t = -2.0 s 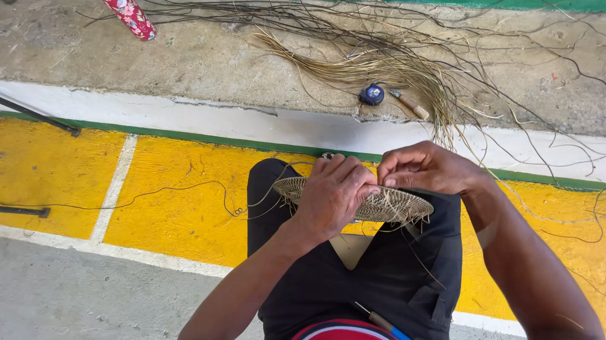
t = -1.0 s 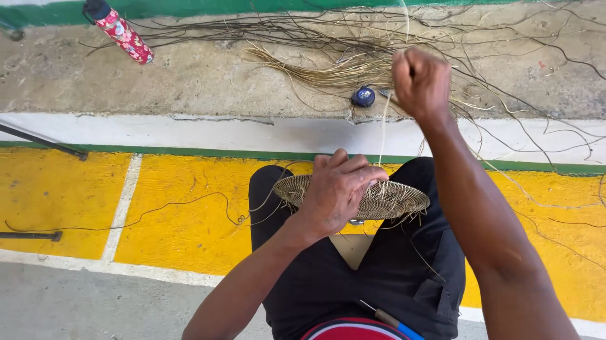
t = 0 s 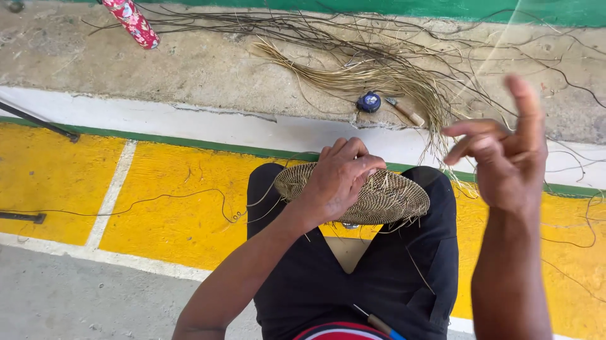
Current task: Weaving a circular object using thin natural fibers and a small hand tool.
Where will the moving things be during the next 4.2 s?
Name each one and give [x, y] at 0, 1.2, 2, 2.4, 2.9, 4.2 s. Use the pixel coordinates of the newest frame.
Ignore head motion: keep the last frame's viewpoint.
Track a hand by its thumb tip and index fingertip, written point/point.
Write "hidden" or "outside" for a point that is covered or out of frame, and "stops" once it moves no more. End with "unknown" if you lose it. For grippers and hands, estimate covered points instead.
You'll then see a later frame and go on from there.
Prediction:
pale weaving fiber strand: [488, 57] [424, 141] [442, 171] [401, 251] [394, 206] [392, 92]
right hand: [498, 131]/[510, 90] [391, 182]/[402, 179] [379, 178]/[386, 171] [391, 171]/[381, 166] [395, 145]/[387, 138] [414, 166]/[438, 143]

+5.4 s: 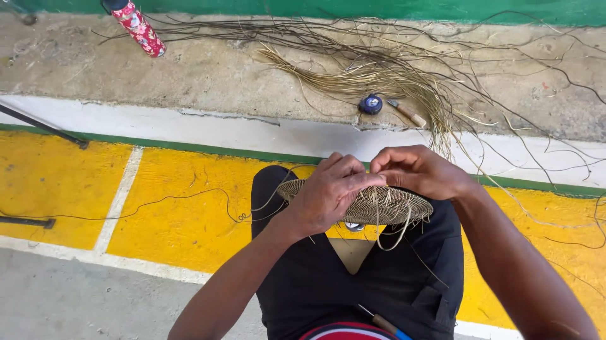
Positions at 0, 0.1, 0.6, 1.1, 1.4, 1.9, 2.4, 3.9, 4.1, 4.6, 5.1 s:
pale weaving fiber strand: [388, 247] [389, 239] [389, 137] [418, 97] [426, 137] [412, 137] [401, 140] [379, 151] [379, 146] [404, 158] [406, 165]
left hand: [361, 191]/[385, 180] [360, 193]/[384, 181] [366, 176]/[387, 168] [371, 172]/[383, 165] [365, 165]/[377, 159] [365, 168]/[379, 161] [363, 166]/[379, 162] [367, 192]/[385, 176] [368, 179]/[369, 172] stops
right hand: [383, 175]/[374, 171] [382, 166]/[378, 166] [382, 143]/[378, 140] [439, 48]/[433, 55] [598, 93]/[579, 79] [382, 184]/[391, 182] [381, 180]/[389, 175] [412, 111]/[408, 112] [396, 160]/[389, 155] [401, 146]/[399, 146] [405, 147]/[394, 138]

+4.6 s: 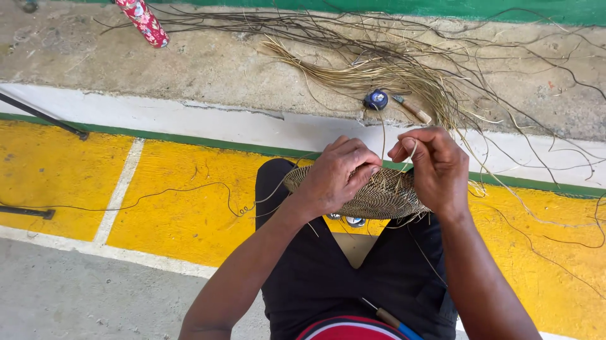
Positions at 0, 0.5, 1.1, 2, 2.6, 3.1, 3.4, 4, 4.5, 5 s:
round woven fiber mat: [362, 192] [363, 191] [366, 189] [363, 190] [360, 189] [358, 189] [357, 191] [356, 208] stops
pale weaving fiber strand: [411, 151] [413, 159] [379, 126] [391, 123] [406, 122] [408, 130] [406, 134] [414, 224] [416, 257] [407, 270]
left hand: [376, 171]/[377, 165] [375, 169]/[374, 167] [375, 167]/[371, 163] [370, 161]/[381, 157] [368, 160]/[381, 153] [371, 161]/[382, 150] [371, 163]/[381, 146] [354, 207]/[333, 201] [360, 224]/[343, 210] [367, 223]/[346, 216]
right hand: [408, 139]/[406, 139] [411, 141]/[401, 131] [400, 23]/[390, 34] [438, 158]/[439, 152] [390, 179]/[396, 171] [381, 169]/[387, 165] [383, 172]/[387, 164] [386, 207]/[396, 197] [387, 230]/[393, 219] [382, 227]/[394, 218]

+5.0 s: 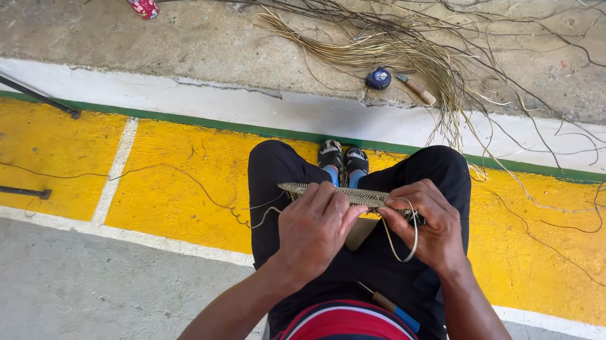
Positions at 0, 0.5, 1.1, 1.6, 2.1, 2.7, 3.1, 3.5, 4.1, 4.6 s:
round woven fiber mat: [356, 197] [353, 193] [364, 193] [359, 183] [359, 180] [363, 180] [358, 174] [360, 175] [359, 175] [355, 175]
pale weaving fiber strand: [405, 259] [414, 241] [390, 189] [411, 173] [390, 126] [400, 118] [398, 120] [391, 102] [404, 127] [410, 124]
left hand: [366, 211]/[345, 203] [377, 220]/[356, 222] [372, 191]/[370, 181] [377, 168]/[383, 159] [366, 163]/[393, 154] [374, 163]/[396, 155] [367, 149]/[382, 136] [369, 152]/[387, 147] [372, 152]/[389, 143] [369, 154]/[387, 140]
right hand: [382, 214]/[394, 206] [384, 200]/[397, 192] [400, 153]/[390, 151] [399, 165]/[404, 155] [406, 165]/[404, 153] [417, 41]/[413, 57] outside [426, 139]/[427, 135] [576, 136]/[567, 122] [389, 165]/[392, 156]

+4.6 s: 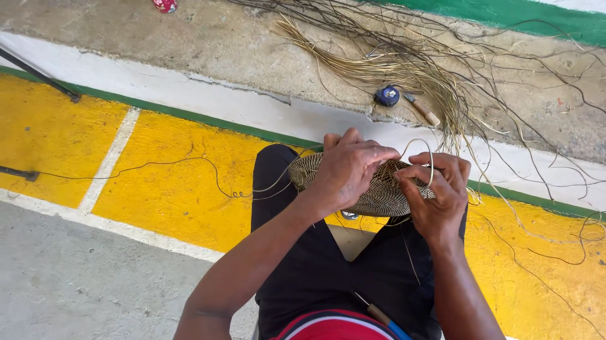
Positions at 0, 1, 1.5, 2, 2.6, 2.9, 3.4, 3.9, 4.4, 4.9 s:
pale weaving fiber strand: [422, 142] [403, 189] [399, 170] [390, 127] [405, 108] [417, 133] [413, 139] [403, 176] [389, 128] [378, 120]
left hand: [379, 167]/[398, 154] [381, 167]/[400, 162] [384, 159]/[399, 155] [378, 155]/[391, 152] [380, 153]/[389, 151] [380, 153]/[391, 149] [380, 154]/[391, 148] stops
right hand: [398, 179]/[403, 170] [396, 158]/[387, 155] [396, 130]/[395, 132] [399, 48]/[398, 58] [426, 157]/[440, 144] [396, 169]/[403, 162] [393, 163]/[395, 155] [409, 157]/[401, 148] [427, 77]/[421, 78] [386, 64]/[392, 85]

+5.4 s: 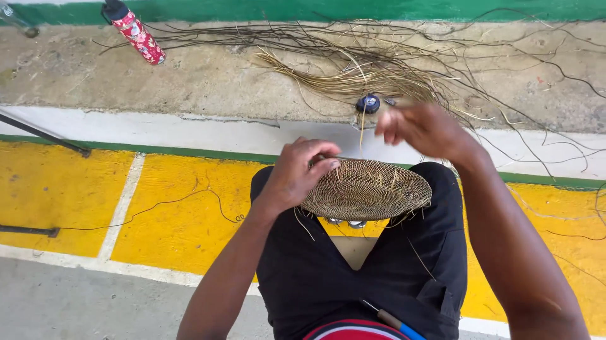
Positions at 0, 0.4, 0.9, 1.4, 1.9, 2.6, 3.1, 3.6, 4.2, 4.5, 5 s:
round woven fiber mat: [358, 189] [359, 193] [361, 217] [367, 225] [358, 220] [357, 216] [358, 215] [358, 215] [359, 215] [361, 196] [366, 192]
pale weaving fiber strand: [365, 104] [387, 120] [398, 163] [395, 193] [404, 191] [410, 159] [414, 157] [419, 187] [422, 145] [407, 117] [438, 98]
left hand: [339, 164]/[336, 152] [348, 173]/[345, 165] [366, 240]/[362, 225] [359, 241]/[345, 224] [363, 248]/[336, 248] [372, 236]/[339, 234] [363, 230]/[340, 228] [363, 230]/[341, 233] [371, 213]/[358, 206] [381, 163]/[380, 160] [385, 155]/[385, 152]
right hand: [384, 120]/[379, 131] [400, 184]/[397, 175] [399, 240]/[397, 225] [399, 264]/[390, 253] [398, 253]/[391, 244] [396, 240]/[392, 231] [395, 241]/[393, 229] [389, 235]/[396, 224] [397, 225]/[407, 216] [407, 172]/[410, 167] [418, 115]/[422, 122]

